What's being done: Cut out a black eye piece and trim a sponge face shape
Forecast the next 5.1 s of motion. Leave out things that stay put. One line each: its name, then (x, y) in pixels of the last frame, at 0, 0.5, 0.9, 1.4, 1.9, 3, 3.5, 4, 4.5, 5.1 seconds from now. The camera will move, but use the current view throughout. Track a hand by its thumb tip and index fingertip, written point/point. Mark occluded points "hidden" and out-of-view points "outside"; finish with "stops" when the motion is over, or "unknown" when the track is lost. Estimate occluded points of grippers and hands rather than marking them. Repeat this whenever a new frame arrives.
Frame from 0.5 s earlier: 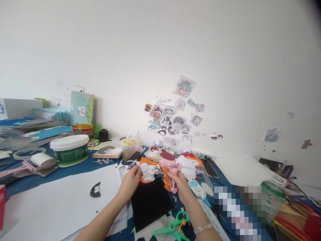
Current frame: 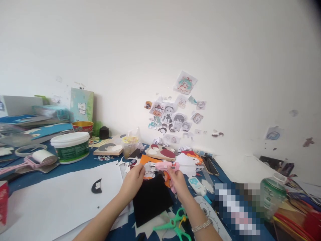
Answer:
pink hot glue gun: (166, 166) (165, 167) (165, 167) (170, 170) (168, 175) hidden hidden (175, 178) stops
small white paper circle template: (147, 167) (148, 168) (148, 168) (149, 167) (154, 168) (154, 169) (159, 172) (151, 181) (150, 184) (150, 183)
black foam sheet: (152, 199) (152, 199) (152, 199) (152, 199) (152, 199) (152, 199) (152, 199) (154, 204) stops
left hand: (144, 167)/(144, 174) (145, 168)/(145, 175) (145, 168)/(144, 175) (146, 167)/(146, 172) (151, 169)/(149, 175) (152, 169)/(151, 178) (144, 172)/(137, 183) (148, 191)/(149, 184) (151, 192)/(150, 188) (152, 185)/(151, 187)

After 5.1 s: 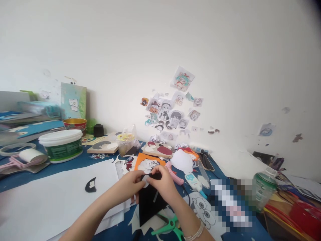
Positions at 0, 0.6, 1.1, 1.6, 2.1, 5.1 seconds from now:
small white paper circle template: (145, 181) (139, 184) (137, 180) (136, 164) (137, 163) (145, 169)
black foam sheet: (151, 202) (151, 199) (149, 194) (150, 153) (147, 146) (154, 151)
green scissors: (171, 227) (171, 227) (178, 231) (177, 206) (176, 182) (153, 184)
left hand: (147, 183)/(147, 184) (143, 182)/(139, 184) (143, 180)/(141, 183) (142, 164)/(142, 155) (142, 158)/(139, 149) (148, 166)/(146, 156)
right hand: (149, 180)/(152, 175) (161, 174)/(160, 174) (188, 236)/(180, 228) unknown

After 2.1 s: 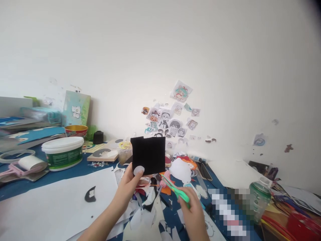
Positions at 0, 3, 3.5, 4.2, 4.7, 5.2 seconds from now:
small white paper circle template: (139, 171) (146, 177) (148, 178) (149, 180) (143, 174) (149, 184)
black foam sheet: (149, 155) (157, 161) (158, 161) (161, 163) (160, 162) (169, 170)
green scissors: (176, 190) (155, 193) (156, 192) (159, 190) (158, 196) (160, 193)
left hand: (145, 167)/(141, 158) (150, 174)/(147, 165) unknown
right hand: (179, 194)/(176, 189) (144, 203)/(147, 192) (145, 202)/(149, 192) (148, 200)/(151, 189) (152, 208)/(151, 198) (152, 205)/(153, 191)

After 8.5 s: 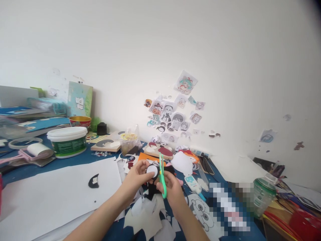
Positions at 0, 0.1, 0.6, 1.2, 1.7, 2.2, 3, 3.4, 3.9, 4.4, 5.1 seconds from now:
small white paper circle template: (152, 171) (151, 172) (151, 170) (151, 171) (151, 170) (151, 172) (147, 175) (147, 174) (146, 177) (148, 173) (150, 173)
green scissors: (162, 177) (162, 178) (158, 182) (159, 182) (158, 181) (158, 182) (156, 185) (156, 185) (156, 187) (157, 184) (158, 183)
left hand: (156, 171)/(149, 167) (156, 170)/(151, 165) (155, 168)/(150, 172) (157, 169)/(149, 174) (156, 167)/(151, 172) (156, 168)/(154, 174) (155, 172)/(151, 177) stops
right hand: (155, 185)/(157, 175) (155, 185)/(156, 176) (150, 189)/(152, 183) (151, 190)/(153, 183) (150, 191)/(152, 184) (151, 192)/(152, 184) (150, 195)/(150, 186) (150, 196)/(151, 186) (151, 198)/(150, 188) (151, 194)/(152, 187) (151, 193)/(151, 186)

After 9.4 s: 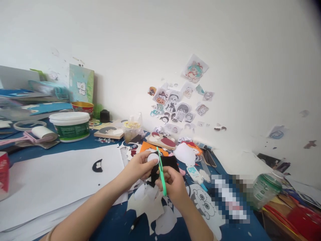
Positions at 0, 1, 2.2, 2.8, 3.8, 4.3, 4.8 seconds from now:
left hand: (161, 158)/(157, 163) (161, 160)/(156, 167) (161, 161)/(157, 166) (160, 165)/(154, 169) (161, 165)/(153, 171) (162, 163)/(157, 170) (160, 164)/(154, 170)

